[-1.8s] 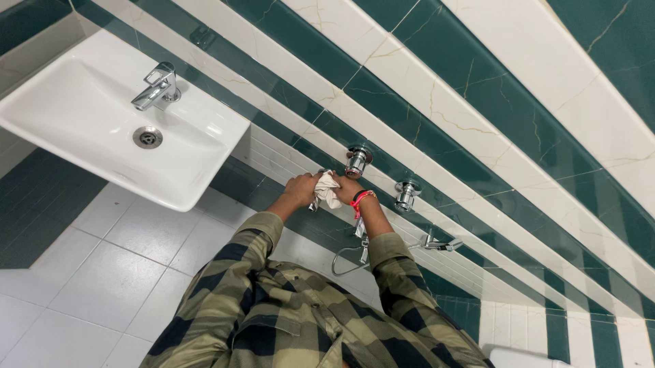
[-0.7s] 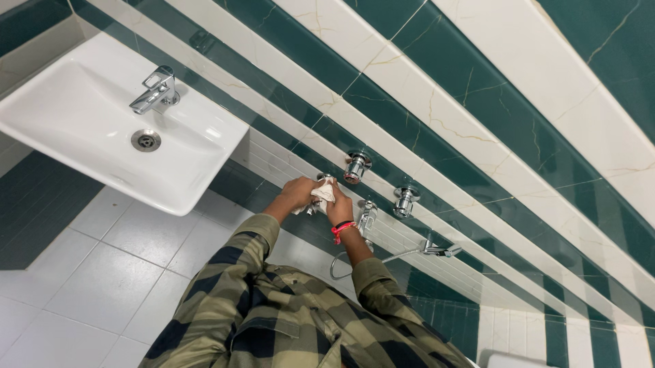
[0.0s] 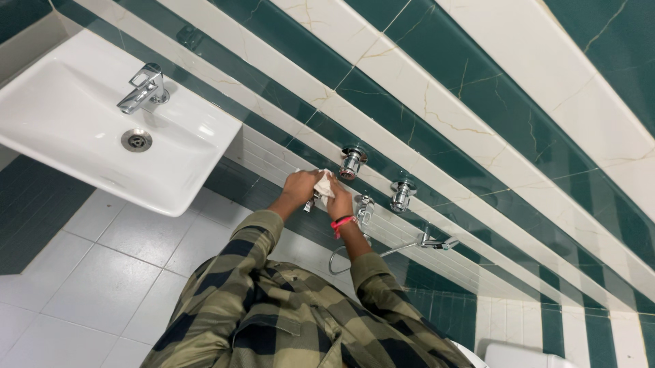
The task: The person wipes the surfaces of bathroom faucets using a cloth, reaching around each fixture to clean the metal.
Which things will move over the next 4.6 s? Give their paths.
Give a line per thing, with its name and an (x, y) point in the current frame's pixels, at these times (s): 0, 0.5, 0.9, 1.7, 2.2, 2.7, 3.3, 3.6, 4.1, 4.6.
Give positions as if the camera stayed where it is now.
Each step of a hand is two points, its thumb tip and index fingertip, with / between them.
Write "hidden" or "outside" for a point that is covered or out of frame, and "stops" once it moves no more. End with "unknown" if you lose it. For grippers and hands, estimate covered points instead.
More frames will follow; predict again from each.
white cleaning cloth: (323, 187) (322, 189) (320, 193) (323, 187) (321, 189) (319, 193) (310, 212) (314, 206) (319, 206) (320, 205)
left hand: (313, 187)/(322, 173) (311, 192)/(317, 183) (316, 192)/(317, 185) (314, 192)/(317, 186) (311, 192)/(315, 187) (310, 200)/(317, 188) (307, 213)/(311, 204) (315, 202)/(315, 197) (310, 205)/(316, 196) (313, 202)/(318, 192)
right hand: (333, 193)/(327, 173) (330, 197)/(324, 177) (326, 195)/(323, 180) (328, 191)/(324, 175) (326, 194)/(323, 178) (325, 202)/(322, 182) (316, 222)/(317, 200) (318, 212)/(321, 194) (319, 205)/(321, 194) (322, 202)/(322, 192)

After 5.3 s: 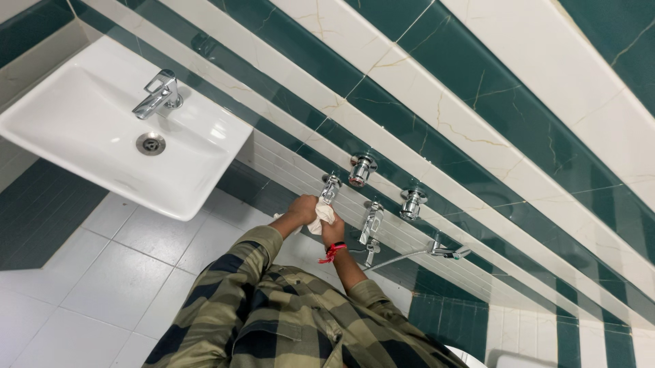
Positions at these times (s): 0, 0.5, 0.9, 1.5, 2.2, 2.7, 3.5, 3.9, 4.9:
white cleaning cloth: (322, 215) (323, 214) (321, 218) (322, 215) (315, 216) (329, 212) (327, 162) (347, 169) (331, 162)
left hand: (315, 211)/(316, 206) (311, 214)/(314, 205) (309, 218)/(312, 210) (309, 216)/(310, 208) (304, 221)/(302, 208) (314, 216)/(322, 202) (345, 187)/(357, 171) (344, 167)/(341, 159) (357, 185)/(354, 167)
right hand: (319, 213)/(323, 200) (320, 216)/(324, 198) (319, 221)/(323, 204) (318, 215)/(321, 197) (312, 218)/(315, 201) (334, 219)/(339, 203) (338, 179)/(339, 173) (354, 186)/(360, 167) (335, 186)/(331, 182)

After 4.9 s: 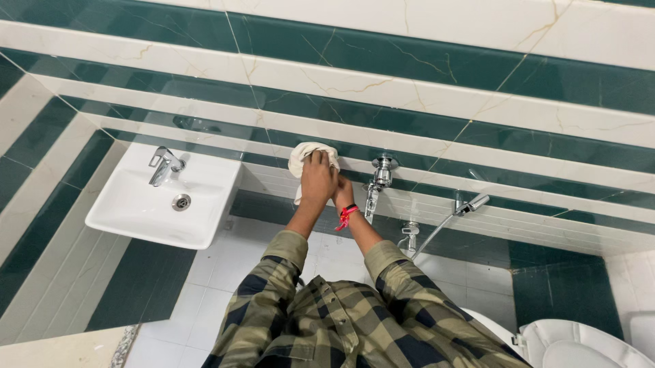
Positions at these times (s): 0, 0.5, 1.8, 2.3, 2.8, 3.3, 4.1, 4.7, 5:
white cleaning cloth: (309, 157) (320, 157) (318, 153) (318, 154) (327, 190) (385, 173) (387, 167) (377, 176) (376, 168)
left hand: (333, 167)/(325, 153) (309, 160)/(307, 152) (310, 156)/(309, 151) (332, 169)/(332, 153) (326, 198)/(324, 189) (373, 185)/(373, 166) (386, 174)/(381, 159) (368, 185)/(364, 182) (368, 167)/(365, 166)
right hand: (328, 176)/(325, 174) (331, 166)/(330, 154) (320, 157)/(330, 154) (334, 165)/(332, 162) (332, 203)/(333, 195) (393, 192)/(398, 181) (394, 174)/(389, 169) (382, 184)/(385, 175) (380, 167)/(387, 162)

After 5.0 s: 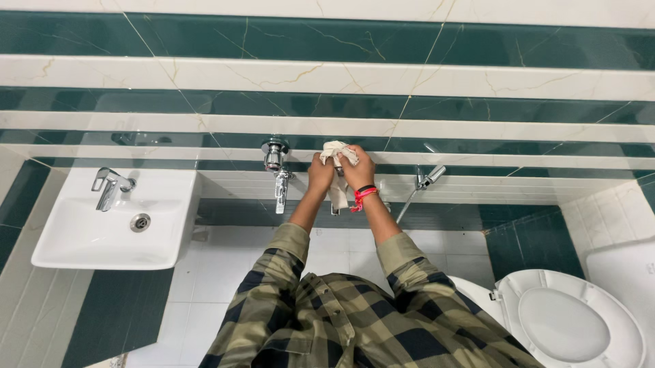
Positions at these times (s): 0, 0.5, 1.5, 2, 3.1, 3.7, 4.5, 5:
white cleaning cloth: (337, 156) (344, 163) (352, 163) (345, 166) (345, 172) (346, 174) (350, 191) (346, 183)
left hand: (330, 157)/(327, 156) (337, 161)/(333, 162) (341, 168)/(343, 159) (338, 172)/(334, 165) (337, 178)/(332, 175) (337, 176)/(332, 173) (341, 201)/(336, 194) (335, 184)/(331, 177)
right hand: (340, 155)/(347, 149) (348, 161)/(351, 154) (352, 173)/(352, 163) (346, 177)/(348, 167) (344, 178)/(347, 172) (350, 180)/(357, 178) (352, 206)/(370, 181) (353, 184)/(358, 176)

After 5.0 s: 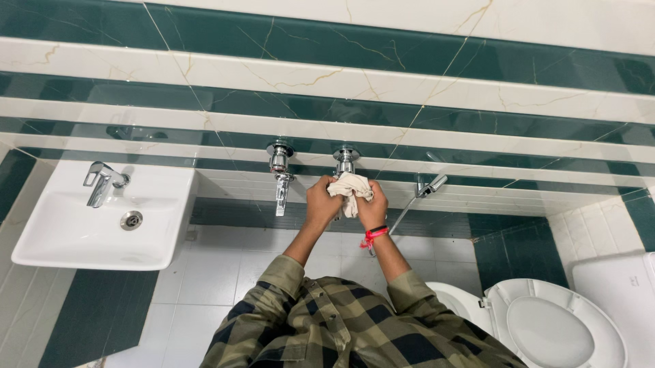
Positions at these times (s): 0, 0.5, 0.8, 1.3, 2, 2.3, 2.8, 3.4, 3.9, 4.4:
white cleaning cloth: (350, 189) (347, 185) (345, 188) (345, 185) (349, 183) (343, 195) (378, 201) (438, 170) (415, 185) (408, 203)
left hand: (339, 190)/(336, 182) (337, 186)/(332, 181) (336, 184)/(331, 181) (335, 181)/(329, 179) (339, 182)/(333, 178) (332, 191)/(328, 189) (370, 204)/(368, 196) (426, 175)/(427, 166) (403, 196)/(398, 191) (405, 210)/(401, 204)
right hand: (356, 190)/(361, 182) (354, 185)/(360, 179) (352, 186)/(359, 181) (353, 184)/(359, 177) (357, 182)/(363, 175) (349, 193)/(353, 185) (380, 209)/(387, 196) (435, 183)/(441, 172) (414, 202)/(419, 191) (412, 213)/(413, 203)

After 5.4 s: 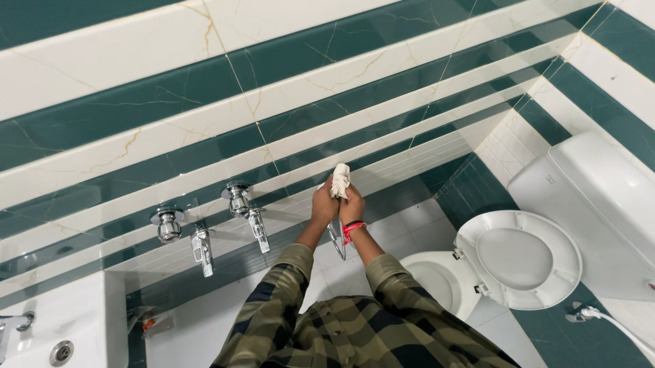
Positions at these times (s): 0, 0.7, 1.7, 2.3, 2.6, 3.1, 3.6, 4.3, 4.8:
white cleaning cloth: (341, 181) (336, 188) (335, 182) (338, 209) (334, 214) (347, 208) (335, 210) (338, 216) (341, 178)
left hand: (337, 194)/(333, 175) (337, 200)/(335, 193) (335, 195)/(332, 189) (333, 213)/(328, 205) (329, 213)/(322, 207) (347, 222)/(342, 201) (319, 201)/(324, 188) (322, 211)/(323, 195) (335, 182)/(332, 171)
right hand: (342, 194)/(341, 184) (337, 198)/(335, 185) (338, 189)/(338, 170) (342, 210)/(346, 203) (340, 212)/(346, 204) (360, 192)/(358, 182) (356, 219)/(351, 210) (348, 215)/(346, 200) (349, 196)/(346, 170)

